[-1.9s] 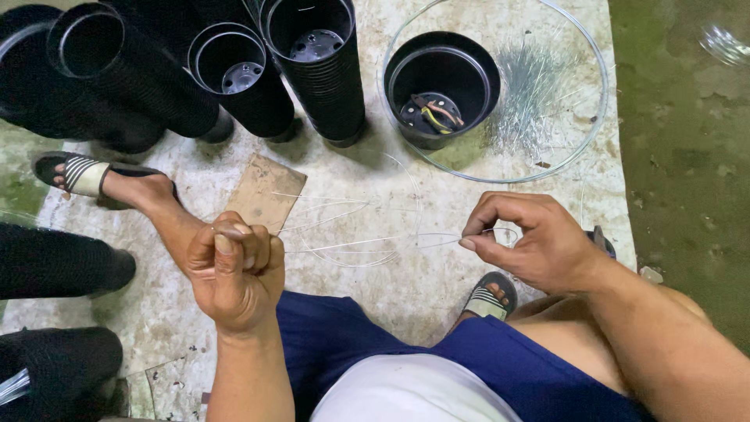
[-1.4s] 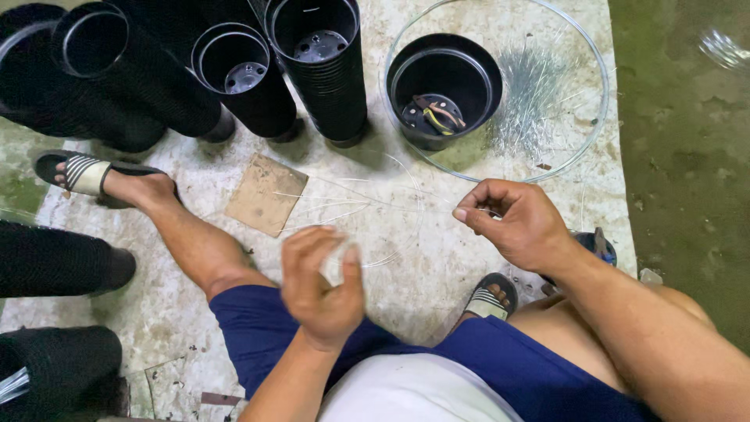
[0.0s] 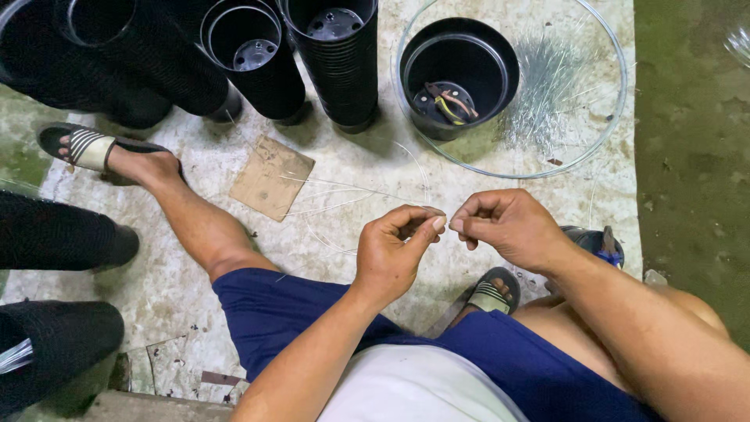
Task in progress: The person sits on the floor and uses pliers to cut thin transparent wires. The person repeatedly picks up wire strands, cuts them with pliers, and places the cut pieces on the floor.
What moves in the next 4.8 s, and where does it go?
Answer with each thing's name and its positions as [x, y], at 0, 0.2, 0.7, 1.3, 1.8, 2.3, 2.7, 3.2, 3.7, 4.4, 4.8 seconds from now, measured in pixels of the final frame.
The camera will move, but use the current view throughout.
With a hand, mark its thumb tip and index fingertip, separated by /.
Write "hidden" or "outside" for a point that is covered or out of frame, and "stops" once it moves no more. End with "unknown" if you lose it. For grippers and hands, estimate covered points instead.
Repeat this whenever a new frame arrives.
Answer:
thin silver wire strand: [381, 195] [384, 194] [379, 152] [369, 154] [360, 152] [393, 131] [377, 115] [397, 130] [427, 209] [402, 248] [455, 228]
left hand: [438, 222]/[442, 217] [440, 223]/[443, 218] [443, 228]/[438, 232] [430, 242]/[426, 251] [431, 252]/[428, 255] [432, 245]/[430, 260] [434, 253]/[431, 250] [429, 250]/[425, 261] [432, 246]/[436, 246] [437, 230]/[434, 226] [441, 241]/[445, 250]
right hand: [456, 225]/[457, 232] [455, 227]/[454, 230] [452, 232]/[452, 232] [455, 255]/[446, 236] [445, 252]/[442, 257] [451, 259]/[444, 243] [449, 252]/[448, 256] [444, 254]/[442, 248] [448, 256]/[446, 245] [462, 213]/[473, 229] [537, 172]/[540, 182]

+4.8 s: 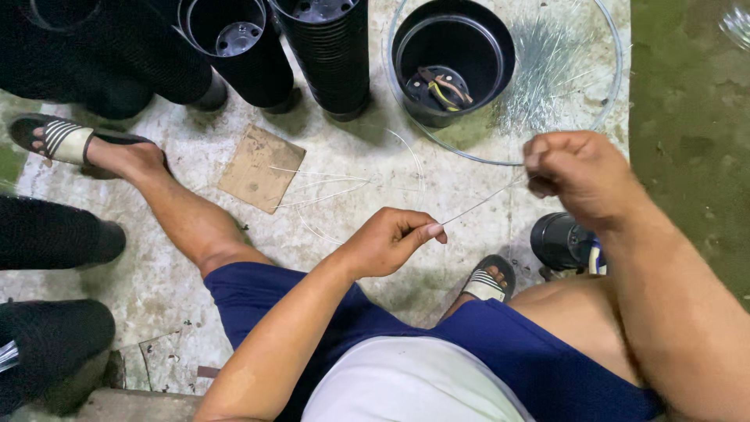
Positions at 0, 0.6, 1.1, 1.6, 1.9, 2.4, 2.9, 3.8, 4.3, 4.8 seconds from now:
thin silver wire strand: [451, 219] [457, 205] [332, 189] [331, 176] [331, 176] [331, 176] [331, 176] hidden hidden hidden
thin silver wire strand: hidden hidden [362, 242] [362, 242] [347, 236] [388, 228] [417, 207] [416, 226] [401, 151] [419, 241]
left hand: [437, 233]/[441, 242] [390, 241]/[398, 230] [288, 203]/[303, 196] [319, 200]/[316, 186] [380, 237]/[375, 234] [383, 230]/[382, 228] [409, 219]/[410, 212] [314, 202]/[289, 174] [329, 170]/[340, 160] [360, 171]/[378, 162]
right hand: [535, 161]/[538, 172] [583, 129]/[588, 149] [547, 146]/[541, 137] [529, 165]/[526, 150] [515, 171]/[511, 152] [527, 170]/[526, 150] [485, 174]/[489, 185] [528, 131]/[517, 109] [476, 191]/[455, 166] [426, 232]/[407, 240]

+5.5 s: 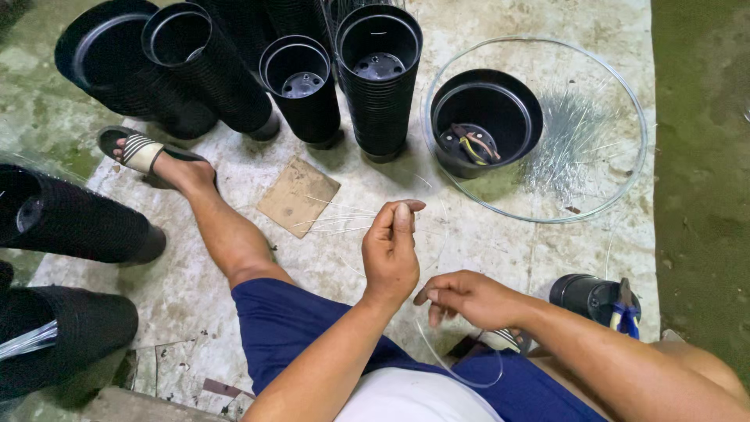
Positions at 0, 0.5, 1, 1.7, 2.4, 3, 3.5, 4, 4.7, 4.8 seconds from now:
thin silver wire strand: [417, 311] [451, 247] [446, 240] [432, 255] [418, 274] [428, 256] [428, 256] [427, 234] [421, 223] [415, 220]
left hand: [405, 209]/[423, 210] [442, 229]/[451, 230] [440, 227]/[450, 231] [419, 214]/[429, 222] [388, 205]/[398, 214] [297, 221]/[309, 230] [280, 226]/[298, 238] [293, 214]/[307, 217] [476, 246]/[472, 232] [475, 248]/[475, 238]
right hand: [425, 292]/[415, 303] [468, 238]/[468, 204] [458, 245]/[452, 214] [447, 266]/[439, 245] [435, 273]/[433, 273] [508, 275]/[513, 267] [512, 276]/[517, 267] [506, 258]/[506, 257] [484, 247]/[488, 246] [482, 248]/[484, 248]

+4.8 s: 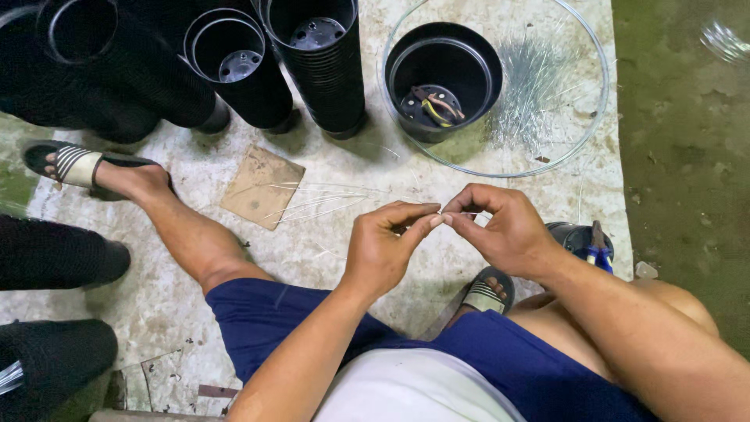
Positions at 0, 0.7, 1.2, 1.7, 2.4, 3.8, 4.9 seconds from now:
thin silver wire strand: [369, 202] [365, 213] [356, 157] [369, 178] [343, 199] [351, 156] [367, 234]
left hand: [437, 221]/[437, 210] [428, 219]/[431, 216] [431, 223]/[427, 224] [427, 230]/[427, 248] [419, 249]/[414, 254] [415, 252]/[413, 260] [421, 220]/[427, 205]
right hand: [446, 219]/[448, 218] [445, 221]/[442, 225] [441, 225]/[442, 228] [444, 247]/[441, 240] [434, 250]/[432, 255] [432, 254]/[432, 248] [448, 203]/[449, 211]

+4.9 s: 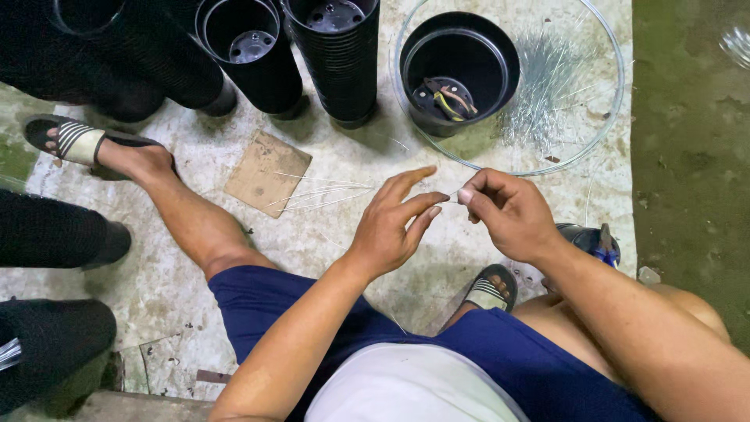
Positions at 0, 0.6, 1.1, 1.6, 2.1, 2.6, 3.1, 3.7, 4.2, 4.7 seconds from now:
thin silver wire strand: [404, 223] [473, 201] [470, 203] [450, 184] [405, 190] [368, 184] [339, 188] [328, 181] stops
thin silver wire strand: hidden hidden hidden hidden [370, 241] [370, 241] [370, 241] [404, 240] [415, 204] [447, 228]
left hand: [435, 212]/[443, 197] [459, 217]/[464, 220] [429, 233]/[433, 224] [445, 201]/[437, 167] [465, 182]/[469, 174] [423, 180]/[431, 167] [376, 209]/[379, 196] [384, 258]/[389, 252] [401, 228]/[405, 219] [395, 250]/[393, 236]
right hand: [462, 196]/[463, 204] [539, 146]/[541, 156] [576, 131]/[591, 144] [529, 149]/[526, 160] [478, 183]/[476, 192] [492, 174]/[490, 160] [517, 164]/[519, 144] [511, 167]/[509, 150] [484, 175]/[495, 183] [537, 127]/[536, 110]

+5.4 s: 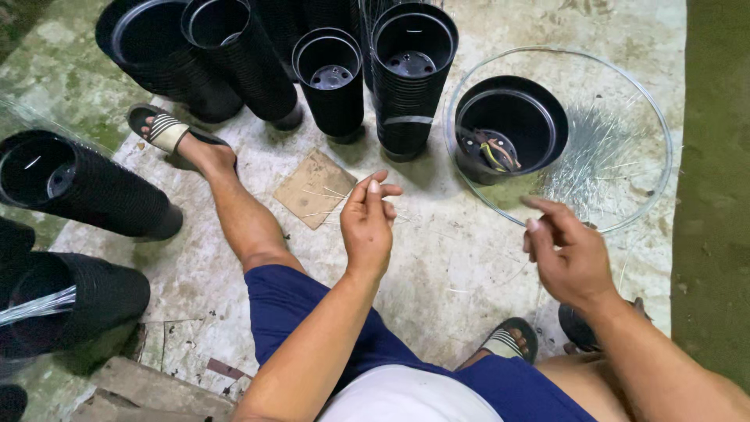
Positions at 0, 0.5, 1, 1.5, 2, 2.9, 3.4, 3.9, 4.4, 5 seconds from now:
thin silver wire strand: [457, 158] [445, 198] [536, 196] [466, 202] [407, 300] [479, 238] [481, 237] [448, 255] [455, 247] [514, 222]
left hand: [376, 186]/[386, 175] [393, 183]/[400, 173] [363, 216]/[381, 215] [381, 194]/[393, 189] [376, 189]/[393, 191] [453, 233]/[461, 236] [455, 235]/[462, 239] [416, 201]/[428, 207] [404, 207]/[414, 214] [342, 215]/[348, 219]
right hand: [530, 227]/[523, 202] [489, 250]/[478, 236] [530, 221]/[528, 207] [503, 243]/[495, 225] [455, 297]/[441, 299] [476, 249]/[475, 213] [472, 251]/[469, 216] [438, 277]/[436, 266] [455, 272]/[454, 270] [535, 270]/[542, 263]

